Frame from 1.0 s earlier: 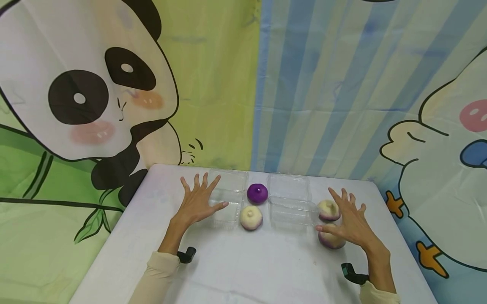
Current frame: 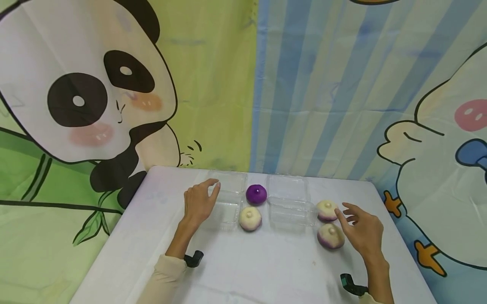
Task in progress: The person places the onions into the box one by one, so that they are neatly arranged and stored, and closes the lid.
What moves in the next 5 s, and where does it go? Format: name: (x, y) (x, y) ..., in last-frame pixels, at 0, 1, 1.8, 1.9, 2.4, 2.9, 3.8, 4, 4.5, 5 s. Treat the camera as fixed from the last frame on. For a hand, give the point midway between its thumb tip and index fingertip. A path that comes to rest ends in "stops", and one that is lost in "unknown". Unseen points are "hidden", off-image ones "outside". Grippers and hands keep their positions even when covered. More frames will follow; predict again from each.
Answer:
left hand: (217, 183) (252, 199) (268, 206) (269, 207) (269, 213) (271, 221) (271, 226) stops
right hand: (340, 209) (338, 224) (337, 228) (337, 229) (335, 232) (333, 235) stops

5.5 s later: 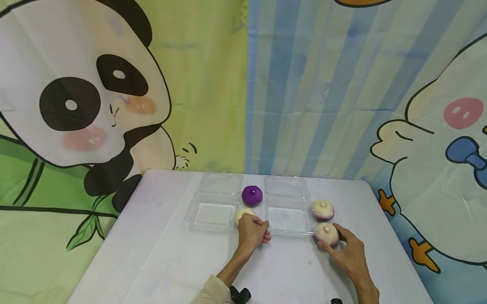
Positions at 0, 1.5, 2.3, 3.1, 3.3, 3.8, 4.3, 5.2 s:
white and purple onion: (326, 235) (332, 235) (334, 231) (330, 228) (329, 227) (328, 225) (325, 224) (319, 222)
right hand: (326, 234) (332, 233) (335, 231) (331, 227) (331, 227) (329, 226) (326, 224) (321, 222)

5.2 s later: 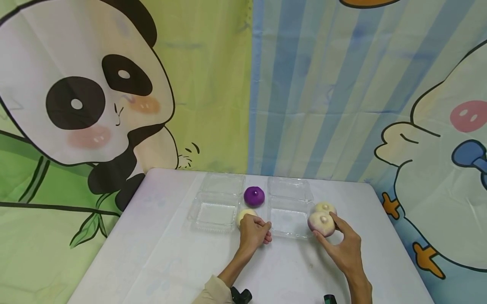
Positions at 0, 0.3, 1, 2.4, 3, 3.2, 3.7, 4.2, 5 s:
white and purple onion: (321, 224) (320, 224) (310, 221) (296, 220) (292, 219) (291, 220) (288, 218) (284, 218) (281, 219)
right hand: (323, 224) (322, 224) (311, 221) (296, 220) (292, 219) (291, 220) (288, 218) (282, 217) (280, 218)

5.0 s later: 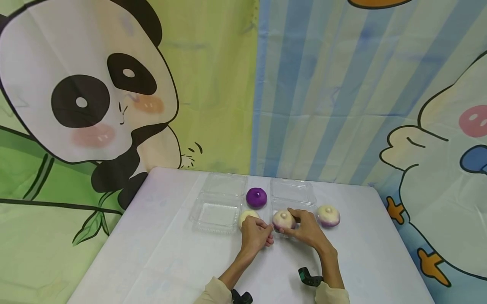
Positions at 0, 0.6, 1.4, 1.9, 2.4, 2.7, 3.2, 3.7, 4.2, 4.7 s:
right hand: (282, 221) (282, 220) (287, 216) (294, 215) (302, 214) (307, 214) (313, 213) (318, 213) (324, 212) (328, 212)

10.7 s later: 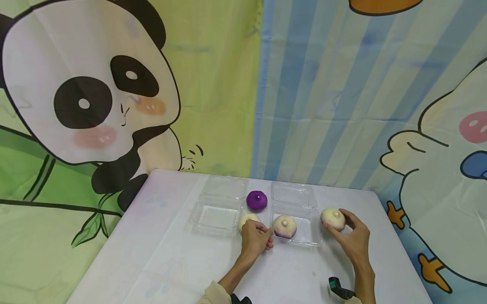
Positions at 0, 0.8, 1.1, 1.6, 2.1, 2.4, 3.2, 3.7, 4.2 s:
white and purple onion: (333, 220) (332, 221) (330, 221) (323, 221) (315, 221) (313, 223) (308, 225) stops
right hand: (332, 219) (331, 219) (329, 219) (323, 220) (314, 221) (311, 222) (306, 226) stops

